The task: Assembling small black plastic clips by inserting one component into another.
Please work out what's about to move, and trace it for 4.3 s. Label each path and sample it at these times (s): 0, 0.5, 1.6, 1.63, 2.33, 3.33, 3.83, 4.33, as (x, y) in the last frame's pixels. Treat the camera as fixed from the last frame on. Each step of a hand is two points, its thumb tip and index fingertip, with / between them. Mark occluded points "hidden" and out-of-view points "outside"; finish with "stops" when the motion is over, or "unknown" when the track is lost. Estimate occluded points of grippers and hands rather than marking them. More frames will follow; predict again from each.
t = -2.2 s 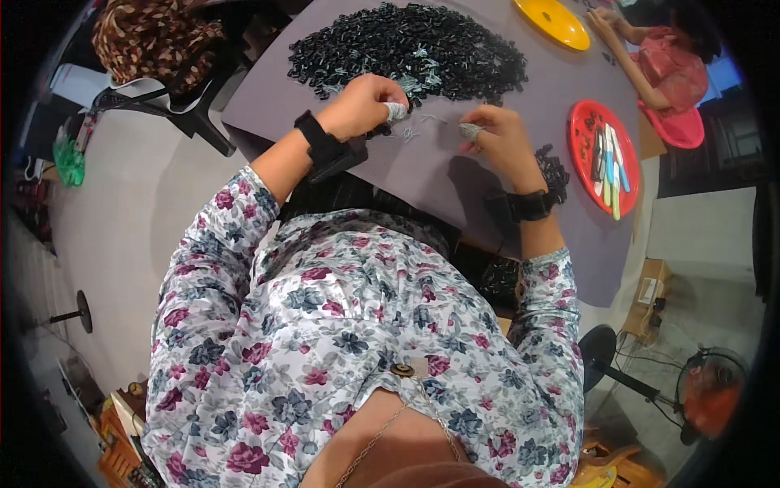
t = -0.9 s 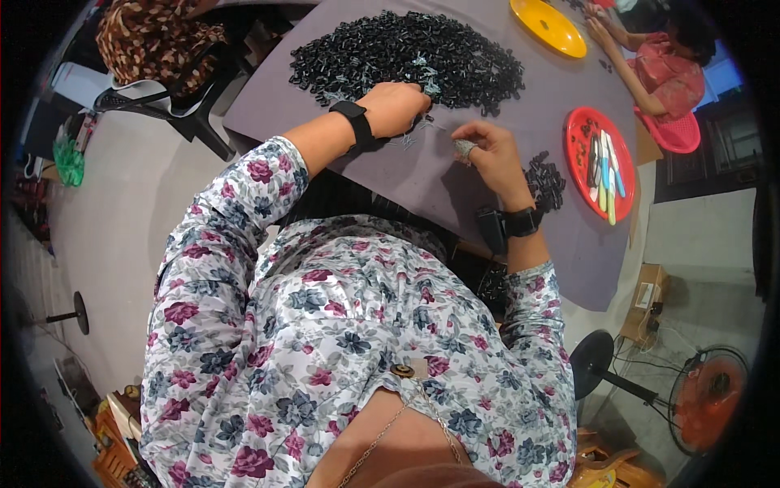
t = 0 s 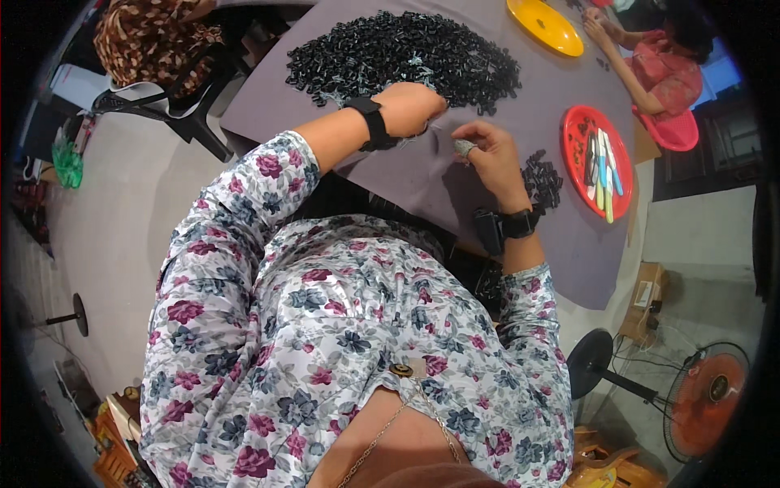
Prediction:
small black plastic clip half: (434, 127) (440, 133) (423, 161) (424, 161) hidden hidden hidden hidden
left hand: (422, 119)/(431, 115) (428, 136)/(437, 131) (414, 158)/(425, 156) (413, 158)/(424, 156) (404, 130)/(413, 127) (414, 126)/(426, 123) stops
right hand: (460, 144)/(454, 136) (450, 138)/(448, 121) (438, 164)/(428, 136) (435, 163)/(428, 136) (481, 116)/(478, 110) (448, 132)/(441, 122) (450, 130)/(438, 114) (448, 127)/(443, 121)

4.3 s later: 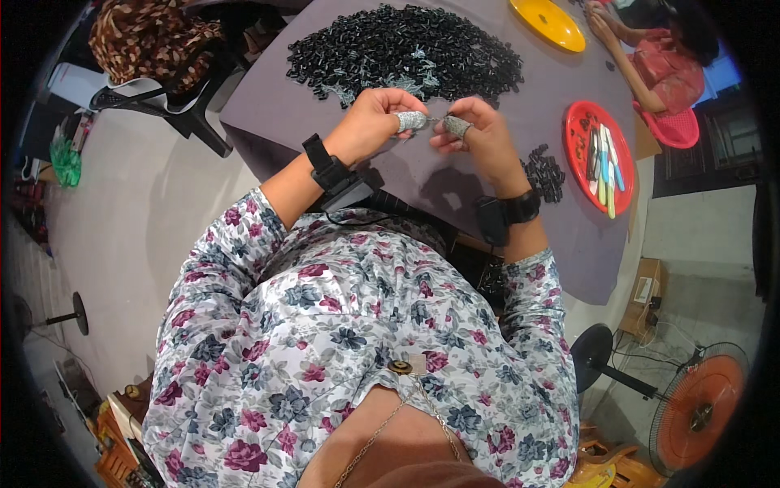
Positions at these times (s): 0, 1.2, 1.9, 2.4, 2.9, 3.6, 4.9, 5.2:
small black plastic clip half: (445, 118) (430, 140) hidden hidden hidden hidden hidden hidden
left hand: (418, 118)/(425, 114) (418, 131)/(429, 120) (419, 133)/(431, 120) (420, 159)/(439, 139) (414, 114)/(430, 104) (404, 120)/(414, 116) (420, 110)/(422, 110) (418, 112)/(419, 113)
right hand: (450, 120)/(445, 113) (439, 145)/(434, 136) (432, 151)/(424, 128) (416, 173)/(433, 162) (525, 158)/(532, 149) (475, 110)/(465, 101) (462, 117)/(454, 112) (453, 116)/(449, 111)

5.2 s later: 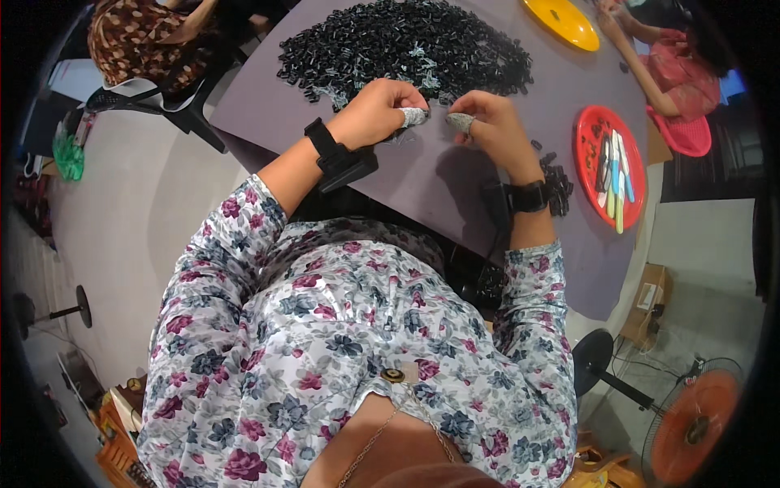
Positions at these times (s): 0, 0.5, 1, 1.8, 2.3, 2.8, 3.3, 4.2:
small black plastic clip half: (428, 111) (422, 108) (426, 113) (426, 123) (429, 123) (415, 122) (408, 109) (415, 121)
left hand: (418, 115)/(420, 116) (411, 113)/(417, 108) (405, 119)/(418, 115) (410, 126)/(422, 121) (410, 130)/(422, 127) (399, 127)/(412, 125) (399, 114)/(403, 111) (403, 129)/(409, 126)
right hand: (455, 120)/(451, 114) (453, 123)/(447, 117) (458, 130)/(455, 119) (443, 130)/(434, 115) (442, 132)/(433, 116) (454, 114)/(445, 103) (442, 116)/(430, 103) (432, 123)/(425, 118)

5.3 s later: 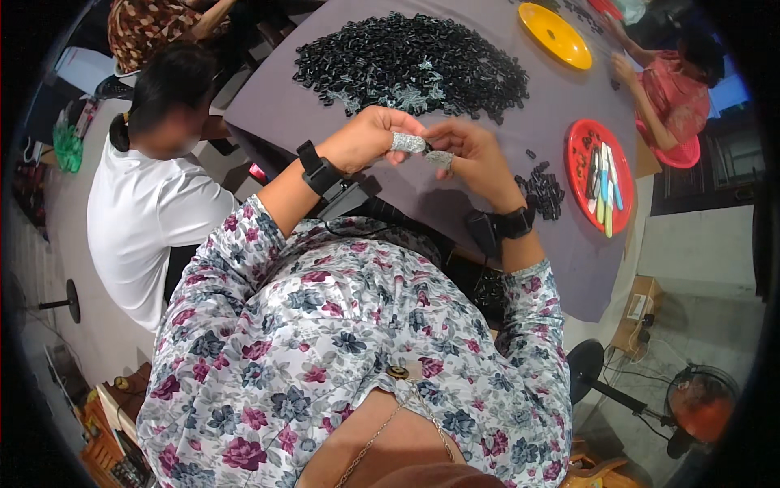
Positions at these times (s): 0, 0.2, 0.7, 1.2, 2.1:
left hand: (414, 139)/(425, 137) (414, 141)/(423, 140) (412, 143)/(429, 132) (409, 168)/(431, 149) (401, 141)/(413, 130)
right hand: (445, 159)/(425, 137) (442, 165)/(424, 136) (441, 169)/(427, 138) (426, 177)/(425, 156) (507, 178)/(513, 159)

